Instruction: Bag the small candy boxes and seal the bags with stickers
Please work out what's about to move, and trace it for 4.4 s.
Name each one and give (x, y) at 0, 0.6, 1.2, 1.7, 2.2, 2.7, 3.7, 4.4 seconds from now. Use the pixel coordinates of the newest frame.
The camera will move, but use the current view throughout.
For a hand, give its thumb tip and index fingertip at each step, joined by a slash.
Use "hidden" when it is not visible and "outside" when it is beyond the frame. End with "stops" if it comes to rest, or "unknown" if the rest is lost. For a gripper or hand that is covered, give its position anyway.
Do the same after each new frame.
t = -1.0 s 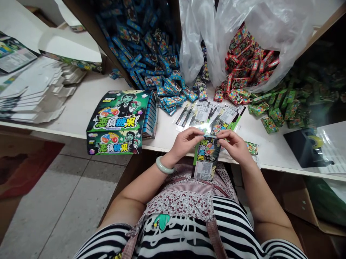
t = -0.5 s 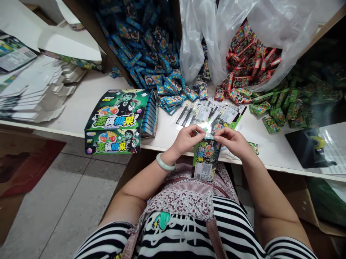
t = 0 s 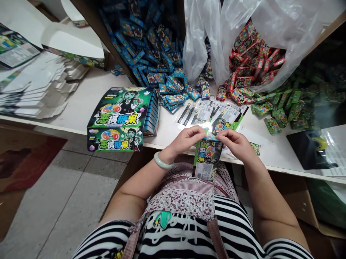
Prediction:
clear candy bag with printed card: (207, 159) (206, 156) (207, 155) (206, 155) (209, 157) (207, 156) (210, 155) (197, 131)
left hand: (207, 136)/(203, 140) (203, 138)/(203, 136) (205, 136)/(203, 133) (204, 136)/(203, 134) (209, 138)/(207, 136) (210, 134)/(207, 136) (209, 151)/(209, 137) (193, 130)/(193, 124)
right hand: (216, 138)/(218, 140) (239, 127)/(236, 124) (241, 128)/(240, 125) (246, 122)/(249, 125) (211, 134)/(215, 137) (207, 132)/(212, 135) (212, 136)/(210, 132) (205, 144)/(206, 140)

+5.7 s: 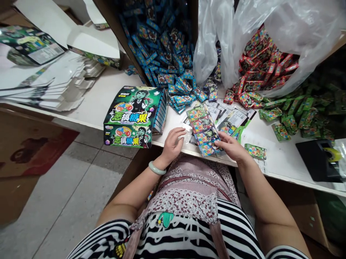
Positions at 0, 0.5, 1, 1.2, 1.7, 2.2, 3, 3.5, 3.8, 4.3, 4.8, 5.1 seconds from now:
clear candy bag with printed card: (204, 130) (196, 129) (166, 112) (143, 78) (131, 65) (129, 74) (137, 90) hidden hidden hidden hidden hidden
green candy display box with lid: (135, 115) (125, 113) (113, 97) (121, 96) (137, 101) stops
left hand: (182, 138)/(186, 134) (157, 134)/(157, 128) (121, 82)/(111, 57) (108, 53)/(103, 33) (131, 89)/(136, 91) (141, 98)/(145, 103) (130, 101)/(134, 97) (151, 111)/(153, 103) (202, 138)/(202, 123) (203, 144)/(202, 124) stops
right hand: (212, 142)/(209, 134) (205, 140)/(203, 132) (179, 120)/(175, 112) (163, 93)/(155, 84) (150, 76)/(142, 67) (148, 83)/(142, 74) (145, 101)/(144, 95) (195, 117)/(192, 115) (210, 127)/(214, 116) (204, 121)/(208, 110) stops

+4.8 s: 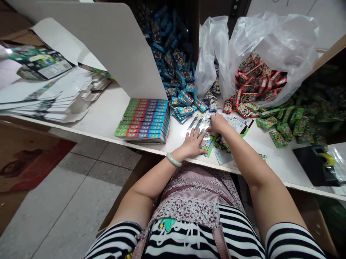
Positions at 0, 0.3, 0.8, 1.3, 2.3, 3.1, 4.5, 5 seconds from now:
clear candy bag with green-edged printed card: (207, 142) (208, 141) (208, 134) (212, 141) (206, 131) (215, 160) (214, 169) (216, 172)
left hand: (206, 153)/(205, 133) (206, 153)/(205, 133) (202, 131)/(202, 123) (207, 136)/(210, 129) (202, 131)/(201, 128) (213, 154)/(209, 130) (210, 145)/(211, 148) (216, 150)/(215, 149)
right hand: (205, 130)/(211, 119) (206, 131)/(211, 118) (213, 119)/(218, 120) (218, 135)/(214, 135) (209, 144)/(208, 139) (225, 154)/(229, 136) (229, 148)/(228, 150) (226, 153)/(229, 154)

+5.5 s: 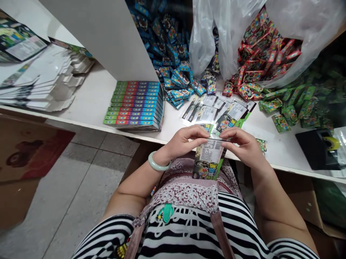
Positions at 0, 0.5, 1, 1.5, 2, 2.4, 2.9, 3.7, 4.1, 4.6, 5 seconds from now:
clear candy bag with green-edged printed card: (209, 159) (210, 159) (210, 158) (205, 138) (211, 143) (214, 149) stops
white sticker sheet: (262, 156) (262, 156) (262, 156) (262, 156) (254, 153) (282, 135) (275, 135) (273, 138) (277, 139) stops
left hand: (209, 142)/(209, 140) (208, 143)/(208, 139) (208, 141)/(208, 137) (200, 117)/(196, 115) (219, 123)/(217, 120) (250, 130)/(249, 127) (249, 125)/(249, 121) (251, 128)/(254, 121) (255, 128)/(255, 127) (257, 131)/(256, 128) (256, 130)/(253, 131)
right hand: (220, 142)/(221, 140) (221, 141)/(220, 140) (223, 140)/(223, 139) (262, 129)/(260, 126) (261, 135)/(262, 133) (277, 134)/(279, 129) (276, 138)/(284, 132) (275, 138)/(276, 132) (277, 139)/(276, 138) (276, 138)/(278, 138) (279, 137)/(277, 140)

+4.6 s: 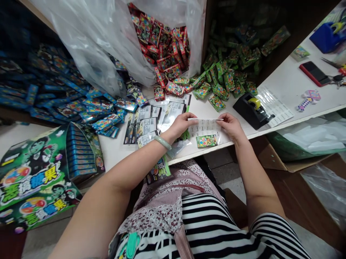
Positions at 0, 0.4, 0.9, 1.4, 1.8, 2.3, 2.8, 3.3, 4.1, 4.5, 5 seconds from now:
left hand: (198, 122)/(196, 120) (198, 122)/(196, 124) (198, 123)/(196, 122) (198, 124)/(197, 122) (197, 126)/(196, 124) (203, 123)/(199, 126) (200, 124)/(198, 125) (200, 124)/(198, 125) (200, 124)/(197, 127) (201, 124)/(196, 128) (196, 124)/(193, 125)
right hand: (215, 121)/(219, 119) (216, 119)/(220, 121) (211, 122)/(216, 121) (210, 124)/(211, 120) (210, 125)/(210, 119) (207, 121)/(212, 123) (205, 122)/(210, 122) (205, 122)/(209, 123) (208, 120)/(207, 121) (207, 122)/(204, 115) (207, 121)/(205, 115)

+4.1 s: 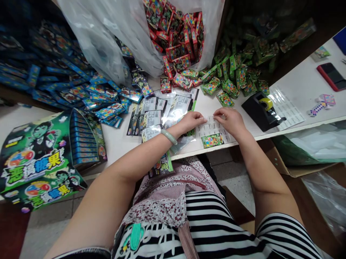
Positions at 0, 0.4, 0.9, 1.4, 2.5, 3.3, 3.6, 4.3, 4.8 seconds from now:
clear candy bag with green-edged printed card: (161, 161) (161, 161) (161, 161) (161, 161) (161, 161) (161, 161) (160, 149) (163, 159) (157, 174)
white sticker sheet: (212, 127) (212, 128) (210, 126) (213, 124) (221, 126) (212, 126) stops
left hand: (206, 121)/(203, 124) (207, 121)/(202, 124) (202, 121)/(199, 122) (198, 121)/(196, 112) unknown
right hand: (214, 118)/(213, 118) (213, 119)/(211, 112) (213, 118)/(212, 112) (223, 119)/(221, 113) (232, 111)/(233, 111) (233, 114)/(233, 113) (226, 113)/(228, 112) (161, 160)/(156, 136) (147, 156)/(153, 155)

